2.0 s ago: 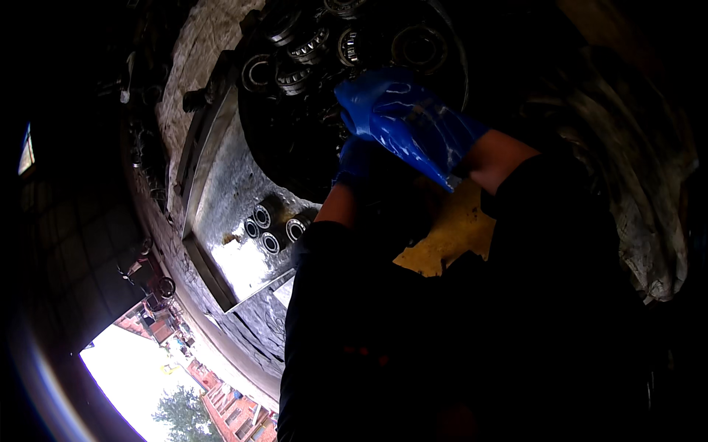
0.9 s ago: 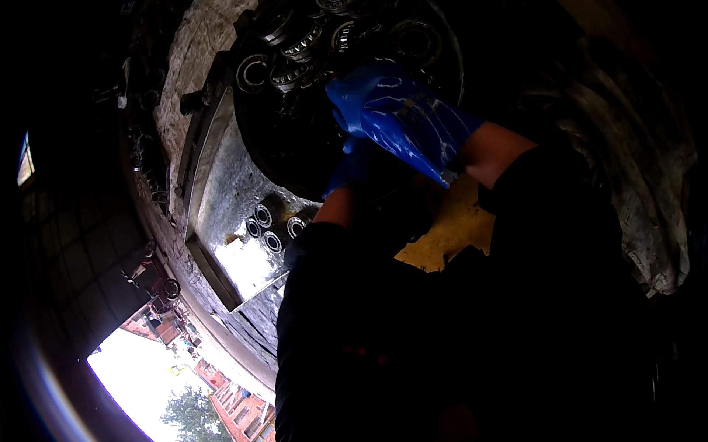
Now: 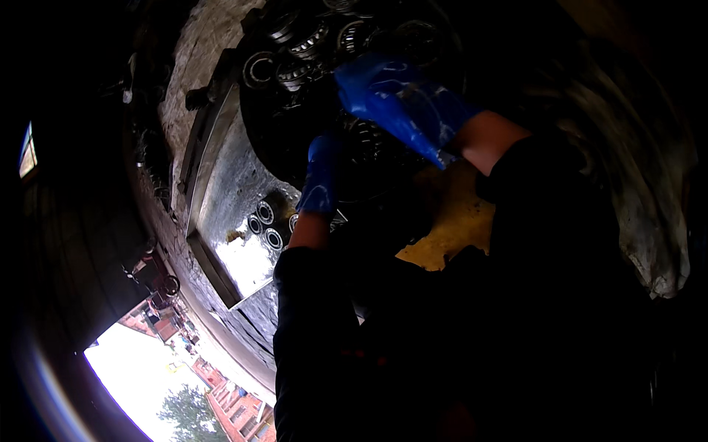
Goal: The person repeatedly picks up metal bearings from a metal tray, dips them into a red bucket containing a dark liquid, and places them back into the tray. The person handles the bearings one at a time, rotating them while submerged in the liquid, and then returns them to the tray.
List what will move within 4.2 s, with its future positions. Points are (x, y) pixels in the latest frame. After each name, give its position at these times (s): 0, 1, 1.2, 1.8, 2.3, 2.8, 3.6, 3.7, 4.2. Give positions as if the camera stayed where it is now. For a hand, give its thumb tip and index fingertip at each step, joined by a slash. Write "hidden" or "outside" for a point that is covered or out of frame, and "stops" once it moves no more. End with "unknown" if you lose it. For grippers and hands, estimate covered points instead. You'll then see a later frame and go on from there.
large steel roller bearing: (362, 139) (332, 115) (332, 115) (347, 95) (352, 66) (339, 88) (345, 105) (341, 106) (350, 105)
left hand: (349, 143)/(341, 136) (332, 124)/(327, 106) (335, 117)/(332, 102) (327, 117)/(329, 96) (299, 125)/(325, 109) (304, 124)/(329, 107) (296, 113)/(335, 86) (294, 111)/(333, 87) (336, 120)/(328, 117)
right hand: (353, 98)/(345, 80) (315, 94)/(332, 86) (318, 113)/(331, 88) (361, 70)/(375, 68) (369, 57)/(374, 64) (364, 70)/(372, 78) (348, 92)/(355, 88) (345, 95)/(354, 89) (354, 79)/(367, 80)

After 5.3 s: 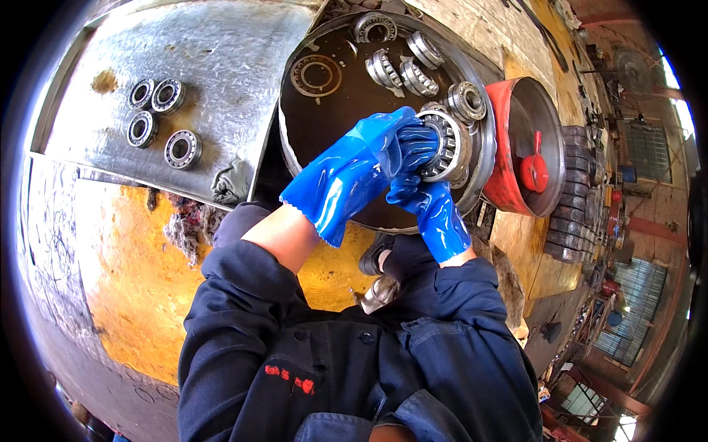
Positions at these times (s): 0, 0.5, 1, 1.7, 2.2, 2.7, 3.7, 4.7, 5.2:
large steel roller bearing: (441, 146) (456, 144) (428, 147) (303, 85) (161, 163) (169, 139) (193, 85) stops
left hand: (417, 125)/(426, 122) (382, 91)/(399, 101) (427, 140)/(427, 133) (305, 86)/(317, 75) (166, 163)/(166, 155) (245, 48)/(262, 43) (263, 35)/(288, 42) (291, 40)/(314, 44) (292, 39)/(315, 43)
right hand: (424, 148)/(411, 158) (445, 136)/(420, 141) (436, 143)/(420, 143) (418, 138)/(408, 137) (409, 155)/(409, 152) (365, 180)/(378, 163) (364, 177)/(366, 176) (396, 177)/(400, 170) (384, 179)/(388, 174)

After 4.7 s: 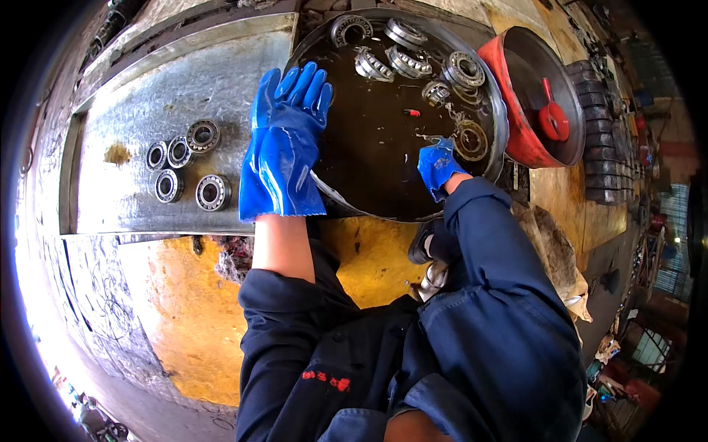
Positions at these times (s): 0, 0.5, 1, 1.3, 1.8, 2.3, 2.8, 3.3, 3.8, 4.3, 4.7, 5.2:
left hand: (273, 74)/(297, 68) (273, 72)/(297, 67) (255, 74)/(279, 68) unknown
right hand: (421, 164)/(423, 157) (410, 169)/(413, 164) (380, 167)/(382, 165) (365, 150)/(368, 151) (356, 153)/(358, 151) (368, 175)/(371, 168) (383, 182)/(389, 171) (380, 175)/(389, 163) (380, 172)/(387, 163) (388, 184)/(386, 171) (392, 182)/(388, 170) (397, 187)/(402, 177)

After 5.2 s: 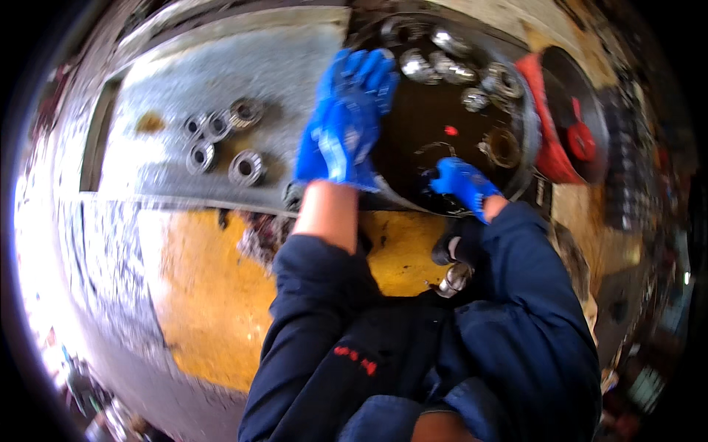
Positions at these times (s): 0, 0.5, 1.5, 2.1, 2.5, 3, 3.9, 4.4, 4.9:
left hand: (336, 64)/(361, 52) (327, 58)/(350, 54) (341, 51)/(364, 41) (359, 52)/(372, 44) (347, 51)/(359, 39) (349, 52)/(362, 43) (345, 50)/(359, 42) stops
right hand: (433, 183)/(438, 175) (418, 184)/(420, 177) (438, 178)/(445, 175) (433, 184)/(436, 179) (436, 180)/(441, 177) (432, 182)/(435, 176) (424, 182)/(427, 176) stops

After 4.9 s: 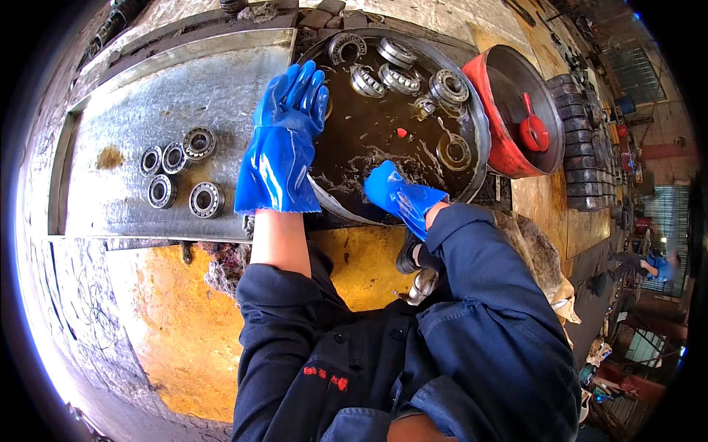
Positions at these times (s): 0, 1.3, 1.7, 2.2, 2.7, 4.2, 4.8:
oily metal bearing: hidden hidden hidden (396, 131) (391, 145) hidden hidden
right hand: (378, 195)/(378, 191) (377, 186)/(381, 180) (400, 159)/(397, 158) (417, 123)/(396, 126) (410, 122)/(397, 123) (370, 189)/(376, 190) (363, 190)/(367, 183)

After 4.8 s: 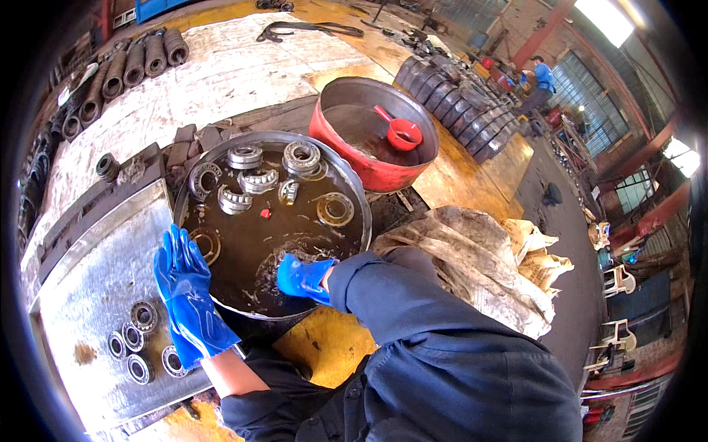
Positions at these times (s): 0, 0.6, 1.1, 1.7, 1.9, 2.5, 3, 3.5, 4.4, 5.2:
right hand: (293, 284)/(293, 276) (296, 280)/(294, 270) (310, 267)/(307, 258) (314, 269)/(312, 259) (317, 268)/(311, 259) (306, 269)/(308, 262) (308, 273)/(312, 266) (308, 275)/(310, 267) (310, 274)/(307, 270) (305, 276)/(304, 270)

